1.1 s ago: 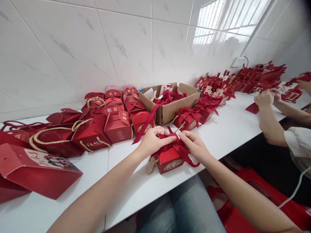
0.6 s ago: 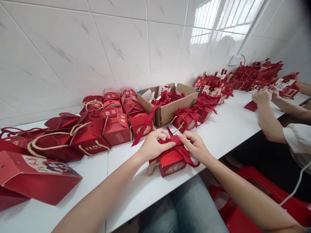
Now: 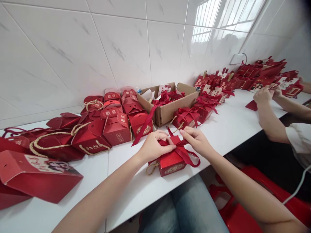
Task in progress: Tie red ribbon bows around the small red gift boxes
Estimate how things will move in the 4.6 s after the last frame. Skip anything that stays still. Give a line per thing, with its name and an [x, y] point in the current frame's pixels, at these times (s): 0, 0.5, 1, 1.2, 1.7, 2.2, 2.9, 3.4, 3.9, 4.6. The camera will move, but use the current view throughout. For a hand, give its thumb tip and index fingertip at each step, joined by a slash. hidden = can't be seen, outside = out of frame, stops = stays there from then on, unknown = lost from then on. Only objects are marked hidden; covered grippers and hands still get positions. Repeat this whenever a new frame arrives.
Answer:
small red gift box with ribbon bow: hidden hidden hidden hidden [178, 160] [229, 121] [236, 100] stops
small red gift box with ribbon bow: [185, 119] [185, 119] [185, 119] [185, 119] [185, 119] [185, 119] [187, 118] [224, 124] [241, 104] [242, 102]
small red gift box with ribbon bow: [202, 111] [202, 111] [202, 111] [202, 111] [202, 111] [202, 111] [202, 111] [202, 111] [202, 111] [213, 112]
left hand: [176, 147]/[165, 150] [178, 149]/[164, 153] [179, 149]/[171, 150] [176, 140]/[172, 146] [158, 129]/[158, 133] [161, 132]/[159, 134] [163, 134]/[159, 135] [164, 135]/[160, 135] stops
right hand: [180, 131]/[189, 142] [175, 127]/[187, 138] [180, 129]/[181, 137] [200, 152]/[181, 130] [192, 172]/[189, 140] [225, 128]/[251, 124] [182, 128]/[200, 110] [220, 131]/[244, 119] [225, 112]/[242, 109] [211, 118]/[233, 110]

